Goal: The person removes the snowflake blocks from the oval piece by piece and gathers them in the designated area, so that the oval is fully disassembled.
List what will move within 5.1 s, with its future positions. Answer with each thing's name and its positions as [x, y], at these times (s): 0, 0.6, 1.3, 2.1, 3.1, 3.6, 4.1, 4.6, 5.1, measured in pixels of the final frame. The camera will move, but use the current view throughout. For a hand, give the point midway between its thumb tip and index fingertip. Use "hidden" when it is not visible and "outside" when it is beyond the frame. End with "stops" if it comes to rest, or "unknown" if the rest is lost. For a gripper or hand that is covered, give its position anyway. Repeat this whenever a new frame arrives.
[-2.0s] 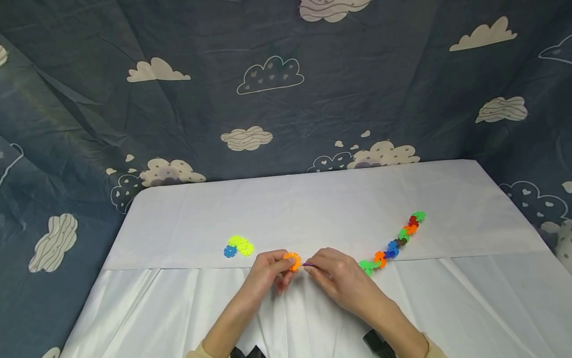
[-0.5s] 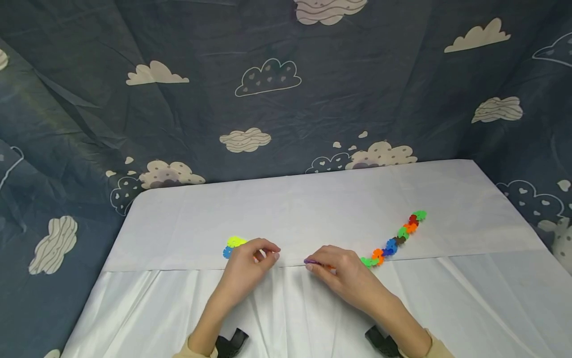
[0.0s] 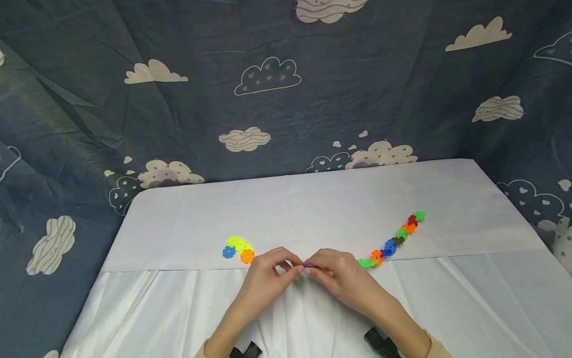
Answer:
purple snowflake block: [308, 266] [310, 266] [299, 261] [305, 271] [302, 269] [301, 269] [301, 269] [294, 261] [256, 251]
left hand: [312, 267] [311, 265] [307, 261] [309, 271] [306, 270] [304, 269] [305, 270] [301, 264] [267, 251]

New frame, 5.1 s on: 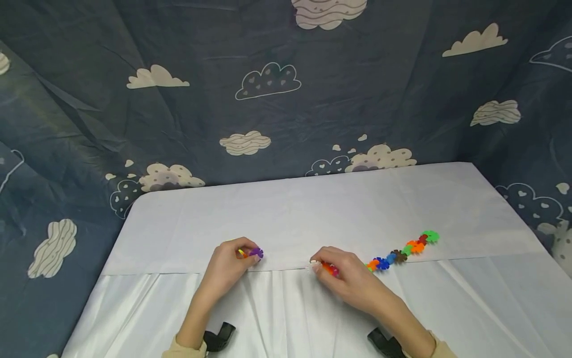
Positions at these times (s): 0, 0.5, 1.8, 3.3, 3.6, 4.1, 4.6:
multicolored snowflake block chain: [381, 265] [381, 263] [369, 266] [369, 268] [369, 268] [371, 267] [372, 264]
white snowflake block: [316, 263] [316, 260] [296, 268] [300, 267] [301, 267] [285, 262] [260, 254]
orange snowflake block: [327, 267] [327, 264] [309, 268] [312, 269] [312, 269] [313, 268] [314, 265]
pink snowflake block: [333, 271] [334, 267] [321, 269] [327, 272] [327, 274] [328, 271] [327, 267]
left hand: [267, 254] [261, 252] [307, 269] [308, 271] [309, 272] [295, 267] [265, 251]

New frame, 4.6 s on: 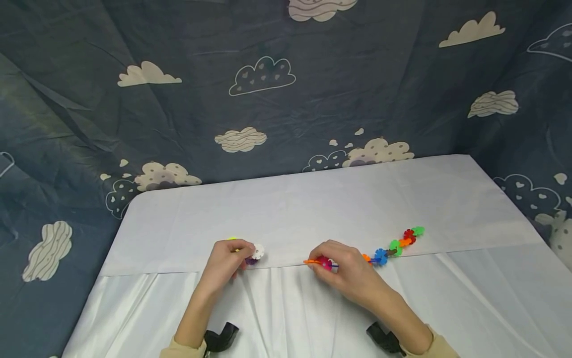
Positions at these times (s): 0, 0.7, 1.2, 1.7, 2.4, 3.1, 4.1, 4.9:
multicolored snowflake block chain: [370, 260] [370, 260] [372, 261] [370, 262] [371, 260] [370, 264] [385, 276] [383, 274]
orange snowflake block: [312, 262] [312, 262] [310, 266] [305, 269] [304, 273] [301, 273] [258, 243] [257, 244]
pink snowflake block: [325, 264] [325, 263] [322, 265] [316, 267] [314, 272] [311, 274] [312, 266] [311, 263]
left hand: [262, 249] [265, 246] [306, 266] [308, 273] [306, 275] [307, 274] [263, 246] [258, 242]

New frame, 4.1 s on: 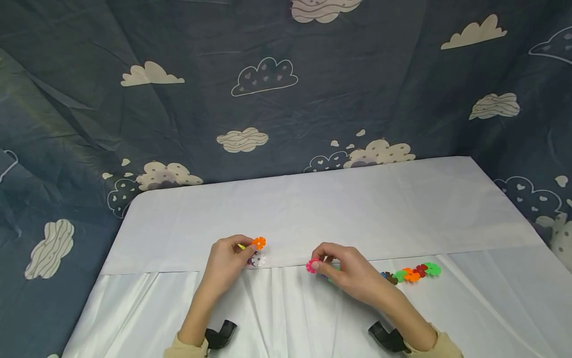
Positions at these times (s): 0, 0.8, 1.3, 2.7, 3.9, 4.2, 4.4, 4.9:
multicolored snowflake block chain: [386, 276] [384, 275] [380, 274] [366, 260] [366, 261] [368, 263] [371, 268] [377, 265]
pink snowflake block: [313, 266] [312, 263] [308, 265] [299, 266] [298, 265] [298, 264] [297, 264] [282, 255]
left hand: [264, 246] [259, 242] [305, 261] [308, 271] [307, 269] [307, 269] [306, 267] [286, 260]

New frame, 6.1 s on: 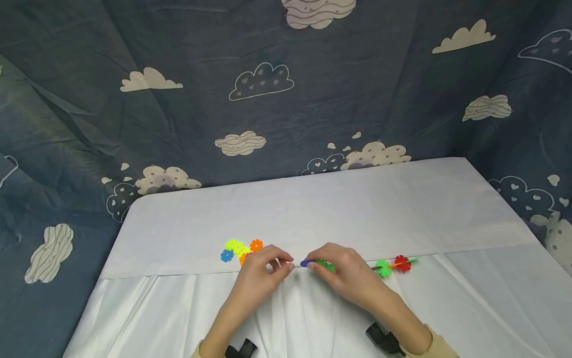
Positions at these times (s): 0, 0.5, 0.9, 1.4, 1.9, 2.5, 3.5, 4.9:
multicolored snowflake block chain: [374, 267] [371, 267] [360, 255] [362, 257] [366, 264] [371, 269] [379, 271] [333, 271]
dark blue snowflake block: [307, 263] [302, 268] [297, 264] [298, 268] [297, 266] [299, 266] [248, 255] [247, 253]
left hand: [300, 263] [312, 271] [303, 267] [305, 271] [304, 270] [305, 269] [254, 250] [309, 269]

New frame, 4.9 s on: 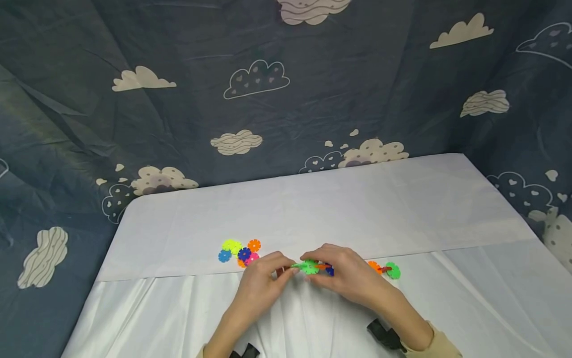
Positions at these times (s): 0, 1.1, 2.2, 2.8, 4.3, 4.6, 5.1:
left hand: [306, 269] [305, 275] [303, 278] [301, 278] [306, 276] [307, 278] [303, 282]
right hand: [312, 269] [309, 277] [306, 274] [305, 273] [307, 274] [308, 276] [306, 281]

